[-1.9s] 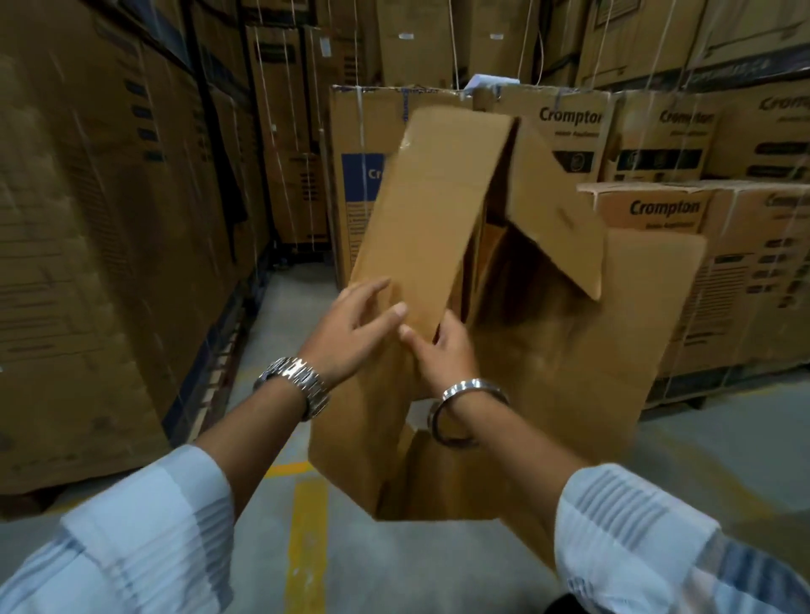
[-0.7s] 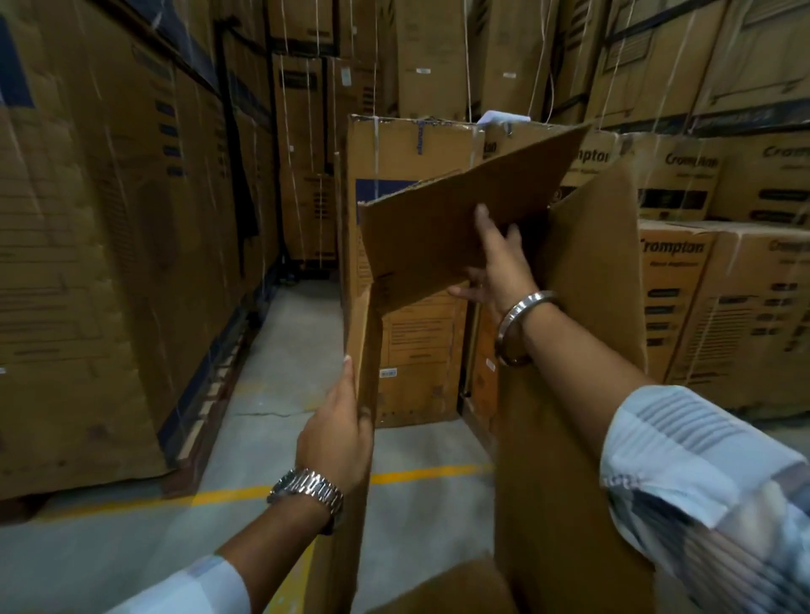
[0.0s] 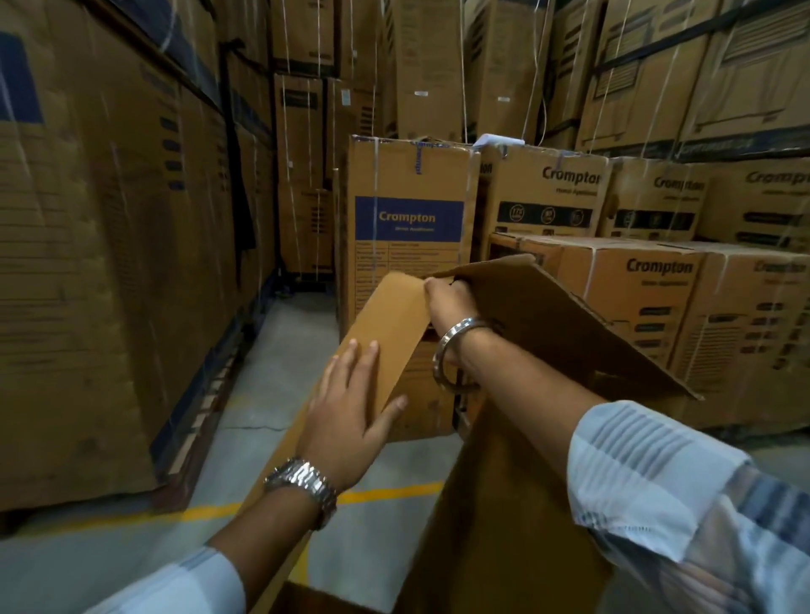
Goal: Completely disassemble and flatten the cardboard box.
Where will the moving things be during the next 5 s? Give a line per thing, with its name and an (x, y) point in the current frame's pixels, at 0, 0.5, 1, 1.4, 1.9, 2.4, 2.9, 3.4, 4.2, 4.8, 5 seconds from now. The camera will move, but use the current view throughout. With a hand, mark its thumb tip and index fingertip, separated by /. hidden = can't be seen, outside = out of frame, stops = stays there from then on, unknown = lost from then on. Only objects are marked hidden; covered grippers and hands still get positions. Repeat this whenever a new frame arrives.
brown Crompton cardboard box: (494, 430) (447, 397) (465, 402) (450, 413) (435, 407) (389, 391) (373, 361) (406, 406) (410, 439) (383, 364) (375, 405)
left hand: (402, 393)/(370, 336) (344, 465)/(296, 408) (349, 489)/(292, 441) (393, 418)/(330, 349) (385, 393)/(318, 334) (353, 343)/(287, 306) (369, 313)/(288, 280) (424, 396)/(414, 352) (378, 418)/(385, 410) (310, 385)/(329, 356) (317, 438)/(335, 417)

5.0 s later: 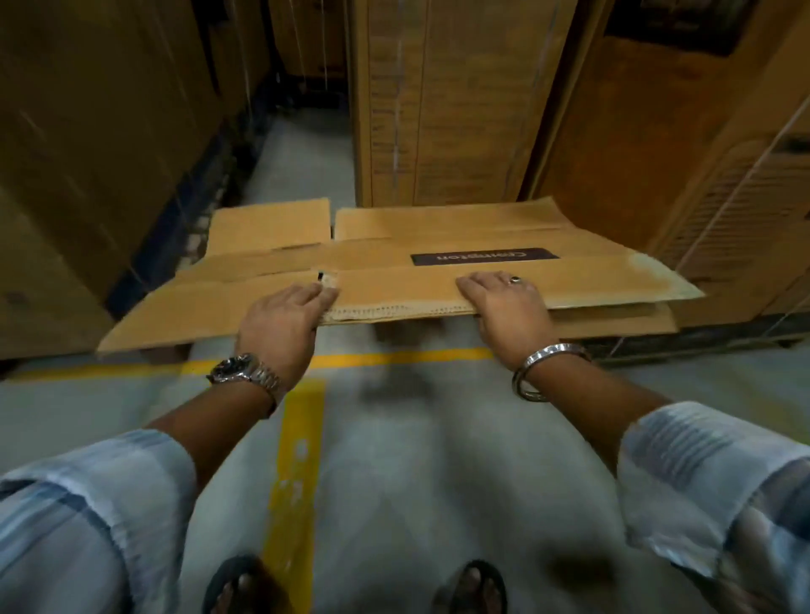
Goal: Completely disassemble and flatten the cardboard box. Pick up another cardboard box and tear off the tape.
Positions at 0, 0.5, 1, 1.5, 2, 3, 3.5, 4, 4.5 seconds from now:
brown Crompton cardboard box: (399, 266) (394, 377) (392, 356) stops
taped Crompton ceiling fan box: outside outside outside outside outside outside (63, 188) (456, 270) (441, 351)
left hand: (303, 321)/(332, 289) (353, 424)/(372, 403) (376, 424)/(380, 398) (279, 443)/(283, 428) outside outside outside (256, 288)/(311, 322) (304, 359)/(329, 389)
right hand: (487, 316)/(462, 283) (453, 424)/(437, 405) (431, 417)/(441, 394) (309, 431)/(314, 402) outside outside outside/(126, 269) (801, 328)/(661, 347) (702, 380)/(686, 410)

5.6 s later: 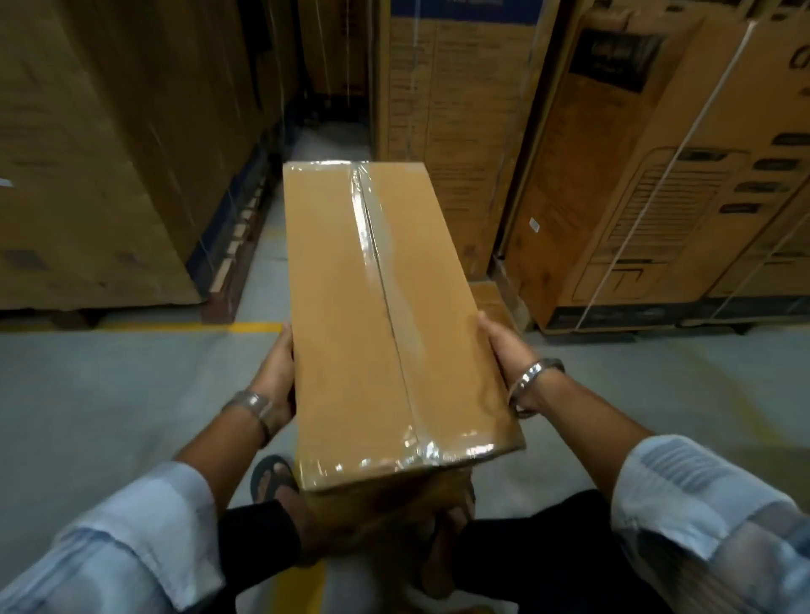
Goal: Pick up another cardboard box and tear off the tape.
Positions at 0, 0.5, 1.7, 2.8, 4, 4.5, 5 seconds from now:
taped Crompton ceiling fan box: (386, 329) (392, 428) (389, 515) (402, 526) (390, 550) (385, 547) (376, 550)
clear tape strip: (411, 458) (385, 282) (419, 374) (446, 390) (449, 375) (375, 377) (329, 370)
left hand: (300, 317)/(340, 336) (273, 279)/(332, 311) (407, 402)/(402, 367) (447, 426)/(443, 370) (434, 393)/(428, 397) (368, 359)/(373, 372) (318, 360)/(329, 380)
right hand: (472, 311)/(453, 332) (496, 282)/(453, 306) (463, 374)/(477, 386) (493, 396)/(488, 395) (465, 344)/(464, 357) (425, 417)/(432, 407) (358, 437)/(366, 409)

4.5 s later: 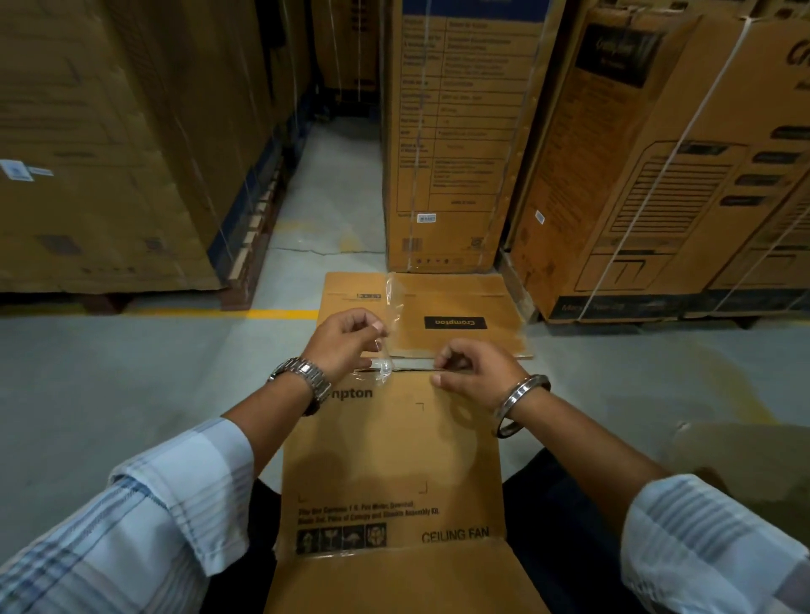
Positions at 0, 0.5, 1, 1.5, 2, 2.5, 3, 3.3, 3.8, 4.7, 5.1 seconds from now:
taped Crompton ceiling fan box: (395, 481) (390, 480) (396, 489) (395, 493) stops
clear tape strip: (386, 342) (346, 335) (368, 343) (362, 343) (382, 351) (378, 355) (369, 345) (365, 342) (380, 352) (389, 361) (399, 361)
left hand: (381, 326)/(385, 337) (336, 326)/(346, 343) (359, 343)/(362, 356) (344, 340)/(347, 350) (372, 349)/(372, 361) (363, 352)/(366, 363) (354, 343)/(361, 352) (354, 341)/(359, 351) (382, 351)/(361, 370) (378, 366)/(371, 374) (386, 368)/(382, 377)
right hand: (431, 378)/(436, 370) (372, 392)/(378, 370) (376, 409)/(375, 374) (375, 411)/(376, 370) (377, 416)/(376, 364) (379, 415)/(381, 381) (379, 416)/(378, 384) (377, 417)/(378, 385) (374, 392)/(379, 383) (405, 353)/(405, 354) (417, 357)/(414, 357)

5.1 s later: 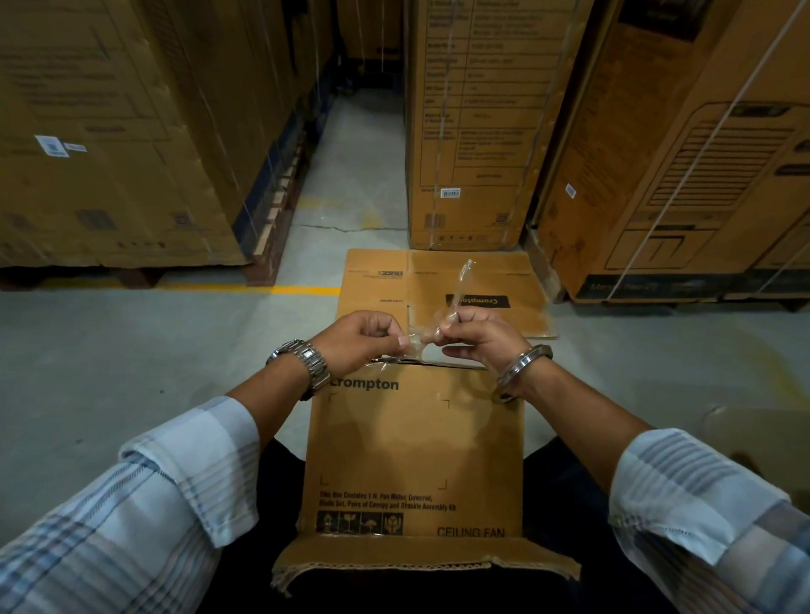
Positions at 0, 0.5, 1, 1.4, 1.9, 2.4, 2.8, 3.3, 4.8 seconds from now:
taped Crompton ceiling fan box: (414, 466) (414, 466) (413, 464) (411, 461) (413, 460) (414, 460) (409, 460) (421, 470) (419, 439)
clear tape strip: (420, 334) (403, 342) (401, 327) (387, 329) (384, 343) (384, 342) (313, 294) (327, 346) (365, 274)
left hand: (407, 341)/(403, 349) (405, 331)/(404, 338) (403, 329)/(408, 342) (389, 328)/(395, 343) (379, 319)/(387, 334) (380, 313)/(386, 330) (324, 239)/(337, 259) (348, 343)/(325, 348) (359, 252)/(354, 263)
right hand: (439, 330)/(436, 330) (419, 335)/(411, 329) (399, 387)/(405, 358) (394, 387)/(401, 358) (392, 388)/(399, 358) (393, 390)/(404, 364) (390, 388)/(411, 357) (354, 381)/(361, 346) (371, 269)/(373, 273)

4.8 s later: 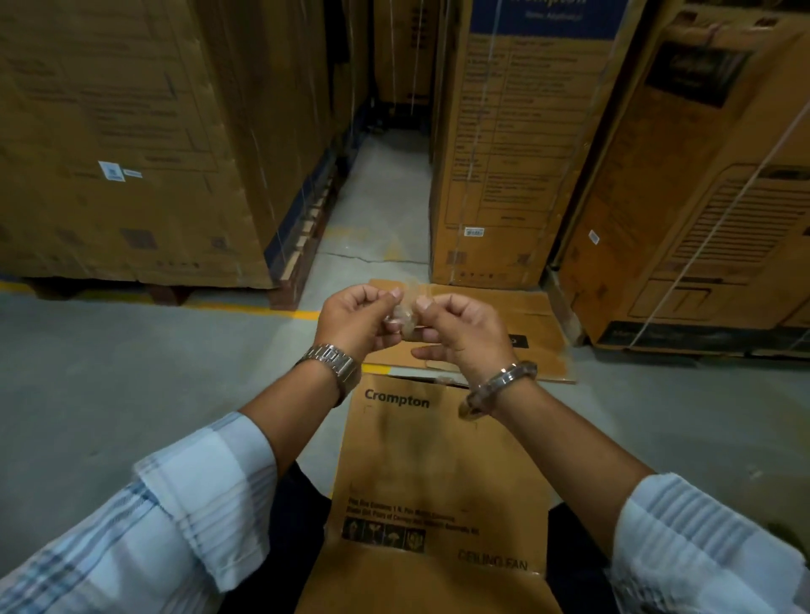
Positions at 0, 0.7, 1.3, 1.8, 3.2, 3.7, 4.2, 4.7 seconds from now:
taped Crompton ceiling fan box: (443, 487) (443, 487) (443, 487) hidden (446, 490) (444, 356) (462, 235) (439, 324)
clear tape strip: (406, 314) (502, 290) (788, 356) hidden hidden hidden hidden hidden
left hand: (401, 291)/(395, 302) (500, 284)/(492, 285) (779, 360)/(774, 352) outside (389, 366)/(366, 394) (401, 308)/(397, 291) (362, 161)/(372, 176) (368, 266)/(370, 259)
right hand: (413, 310)/(414, 313) (511, 297)/(506, 279) outside/(790, 345) outside (489, 388)/(522, 396) (509, 307)/(538, 304) (609, 189)/(571, 203) (540, 277)/(532, 275)

